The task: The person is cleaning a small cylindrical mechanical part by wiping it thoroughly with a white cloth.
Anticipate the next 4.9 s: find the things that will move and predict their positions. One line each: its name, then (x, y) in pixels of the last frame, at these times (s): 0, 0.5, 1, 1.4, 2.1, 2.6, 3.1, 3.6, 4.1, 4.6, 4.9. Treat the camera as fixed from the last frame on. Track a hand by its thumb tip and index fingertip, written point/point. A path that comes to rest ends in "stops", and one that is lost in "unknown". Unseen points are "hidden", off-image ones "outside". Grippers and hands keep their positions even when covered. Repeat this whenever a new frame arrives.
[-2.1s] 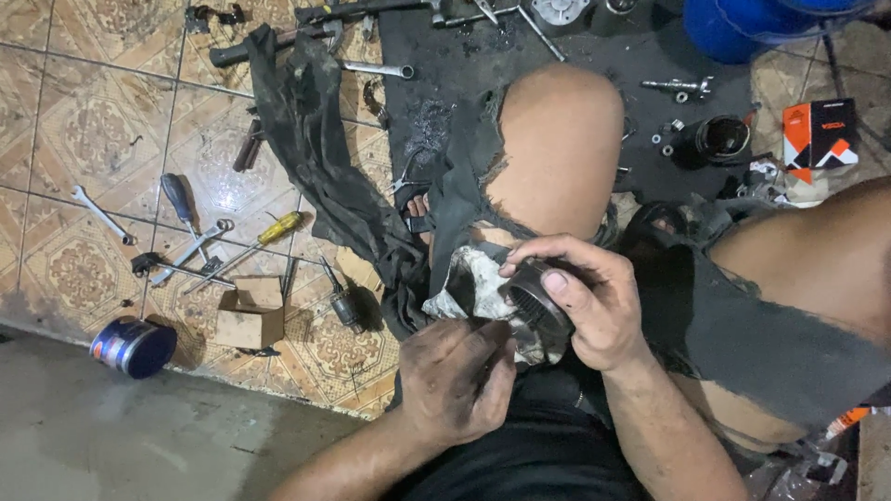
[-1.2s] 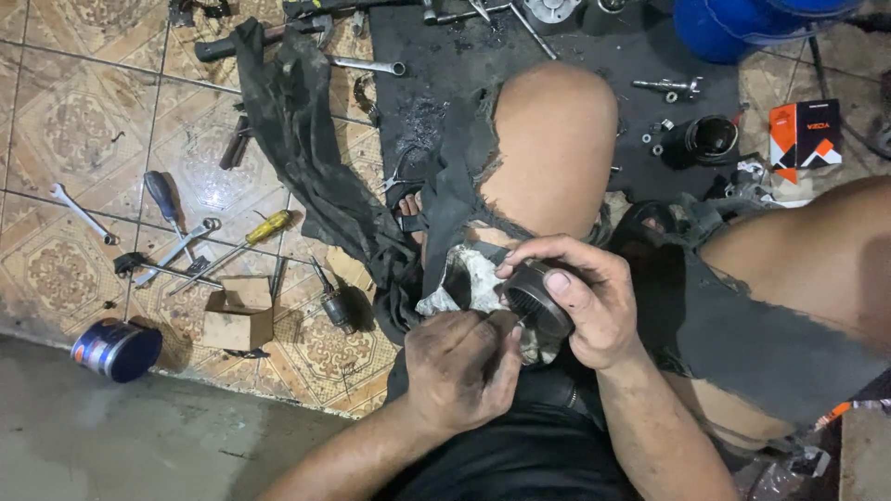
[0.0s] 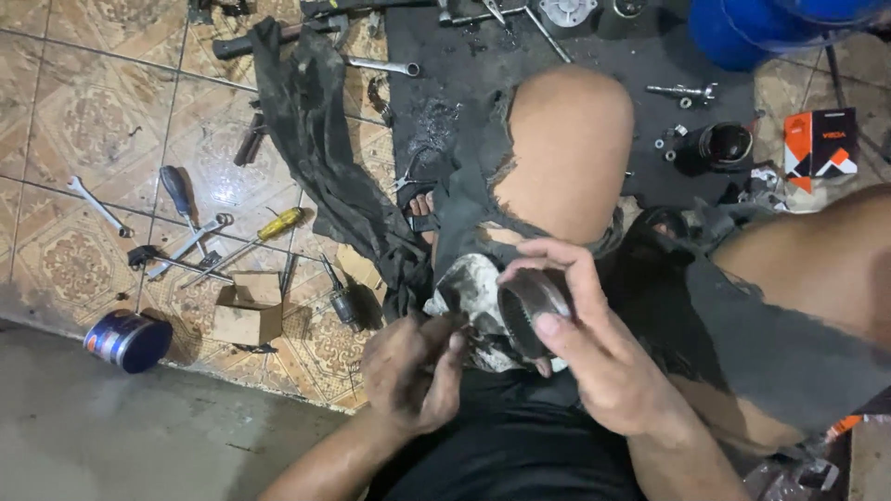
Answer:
dark metal ring gear housing: (533, 313) (528, 307) (535, 303) (535, 304) (536, 304) (539, 304) (536, 302) (544, 283) (552, 253) (554, 317) (506, 297)
thin metal pick tool: hidden (474, 334) hidden hidden hidden (511, 332) (514, 339) (495, 327) (477, 315) (461, 305) (455, 291)
left hand: (454, 337)/(456, 323) (483, 336)/(478, 337) (489, 347)/(486, 344) (491, 343)/(486, 340) (502, 333)/(487, 351) (514, 334)/(504, 340) (513, 342)/(498, 359) (472, 328)/(470, 327) (513, 381)/(520, 365) (444, 323)/(459, 308) (449, 347)/(449, 340)
right hand: (545, 321)/(528, 249) (531, 313)/(505, 271) (537, 309)/(510, 270) (536, 310)/(509, 271) (543, 306)/(514, 267) (545, 303)/(516, 265) (543, 306)/(514, 266) (554, 263)/(523, 243) (568, 223)/(531, 212) (603, 296)/(523, 257) (525, 264)/(487, 271)

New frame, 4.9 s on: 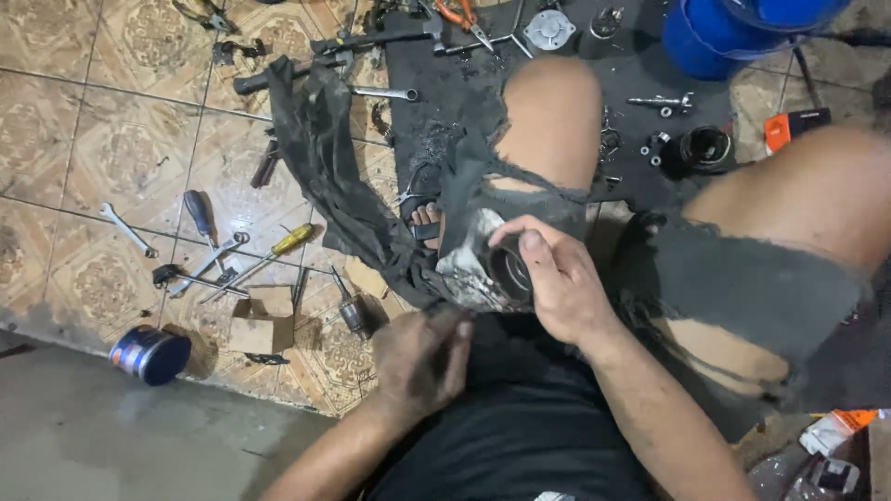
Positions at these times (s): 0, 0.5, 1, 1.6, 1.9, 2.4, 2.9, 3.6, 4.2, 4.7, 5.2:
dark metal ring gear housing: (512, 267) (514, 252) (521, 247) (530, 252) (533, 258) (531, 255) stops
thin metal pick tool: (465, 266) (456, 249) (472, 212) (501, 291) (501, 290) (501, 288) (518, 277) (505, 282) (510, 280) stops
stained white cloth: (473, 269) (473, 269) (493, 272) (489, 248) stops
left hand: (461, 319)/(461, 311) (442, 264)/(450, 257) (441, 224)/(458, 225) (493, 301)/(490, 293) (493, 298)/(489, 289) (493, 300)/(490, 289) (509, 286)/(512, 285) (503, 296)/(500, 300) (508, 292)/(506, 293) (505, 300)/(505, 292) (518, 293)/(517, 288)
right hand: (528, 233)/(494, 247) (519, 248)/(488, 218) (518, 228)/(495, 219) (546, 240)/(504, 228) (545, 255)/(504, 231) (547, 245)/(501, 232) (553, 228)/(499, 226) (545, 231)/(501, 228) (551, 230)/(507, 224) (552, 242)/(505, 228) (555, 239)/(507, 226)

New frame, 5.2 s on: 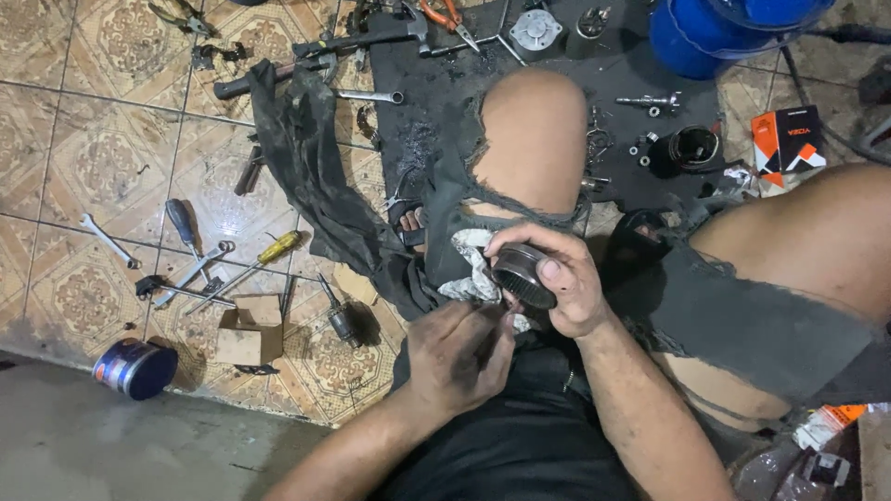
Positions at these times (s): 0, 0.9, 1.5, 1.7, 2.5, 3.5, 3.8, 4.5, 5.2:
dark metal ring gear housing: (525, 276) (525, 276) (528, 271) (528, 272) (525, 273) (531, 272) (530, 267) (552, 255) (542, 263)
thin metal pick tool: (505, 306) (504, 304) (500, 304) (500, 306) (498, 305) (509, 294) (508, 287) (485, 282) (462, 276)
left hand: (509, 318)/(508, 313) (509, 327)/(507, 318) (500, 319)/(495, 321) (501, 326)/(499, 320) (499, 323)/(499, 316) (523, 314)/(508, 326) (518, 301)/(514, 301) (481, 331)/(488, 302) (449, 289)/(458, 281)
right hand: (543, 265)/(496, 250) (541, 265)/(495, 255) (545, 261)/(497, 249) (543, 264)/(497, 249) (540, 266)/(495, 251) (545, 250)/(495, 247) (541, 249)/(496, 245) (594, 233)/(526, 227) (568, 242)/(516, 235)

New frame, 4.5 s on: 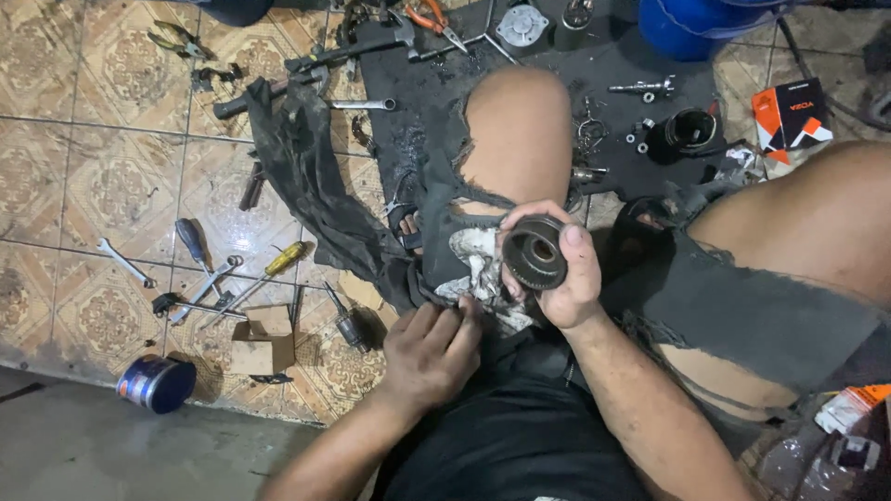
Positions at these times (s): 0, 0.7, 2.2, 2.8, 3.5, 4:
dark metal ring gear housing: (536, 252) (525, 260) (529, 258) (509, 264) stops
thin metal pick tool: (469, 282) (447, 278) hidden (478, 299) (486, 298) (492, 285)
left hand: (471, 331)/(477, 303) (434, 291)/(444, 282) (459, 294)/(454, 306) (473, 313)/(474, 301) (483, 317)/(477, 333) (499, 299)/(496, 310)
right hand: (574, 227)/(510, 225) (548, 237)/(500, 234) (552, 240)/(503, 233) (518, 250)/(486, 243) (510, 241)/(479, 242) (509, 242)/(476, 240)

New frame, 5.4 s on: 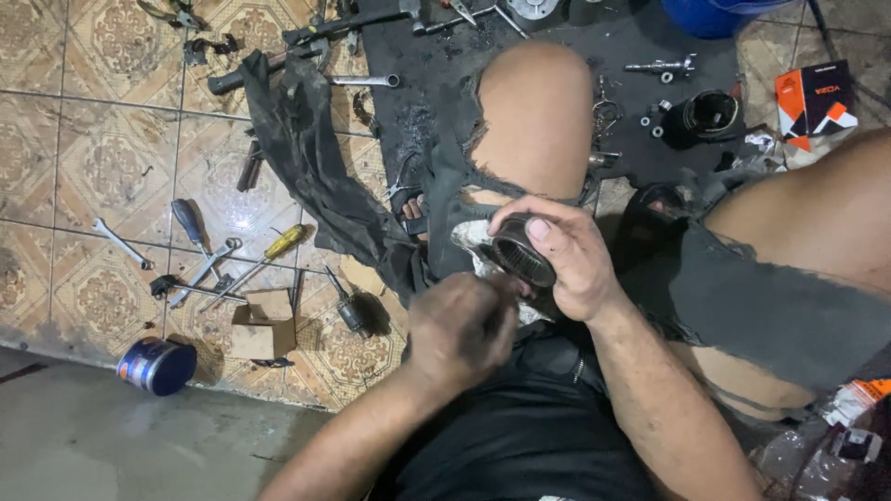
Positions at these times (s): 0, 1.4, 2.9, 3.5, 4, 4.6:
thin metal pick tool: (507, 278) (492, 288) (495, 278) (502, 275) (511, 264) (503, 258)
left hand: (516, 297)/(501, 310) (488, 299)/(490, 313) (494, 290)/(492, 299) (498, 292)/(489, 305) (505, 277)/(506, 279) (500, 270)/(499, 272)
right hand: (529, 230)/(492, 237) (524, 248)/(486, 221) (521, 233)/(490, 216) (525, 235)/(490, 221) (533, 214)/(493, 210) (525, 223)/(488, 212)

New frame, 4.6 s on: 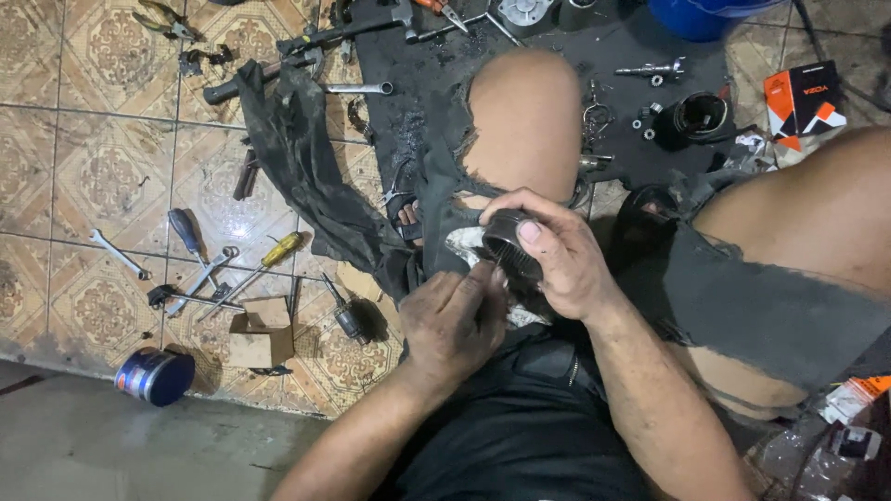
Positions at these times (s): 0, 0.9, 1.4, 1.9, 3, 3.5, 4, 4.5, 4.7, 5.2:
thin metal pick tool: (497, 263) (499, 329) (489, 282) (487, 293) (492, 290) (502, 290) (498, 289) stops
left hand: (494, 275)/(493, 277) (484, 353)/(486, 338) (478, 304)/(481, 287) (480, 302)/(478, 311) (489, 311)/(477, 323) (496, 308)/(489, 316) (482, 289)/(486, 295) (488, 299)/(485, 310) (498, 295)/(487, 311) (502, 299)/(491, 309)
right hand: (517, 228)/(482, 218) (525, 216)/(495, 211) (523, 242)/(491, 227) (510, 233)/(480, 233) (510, 233)/(485, 235) (515, 233)/(484, 233) (520, 253)/(483, 220) (521, 241)/(486, 218) (520, 242)/(485, 216) (513, 247)/(477, 225)

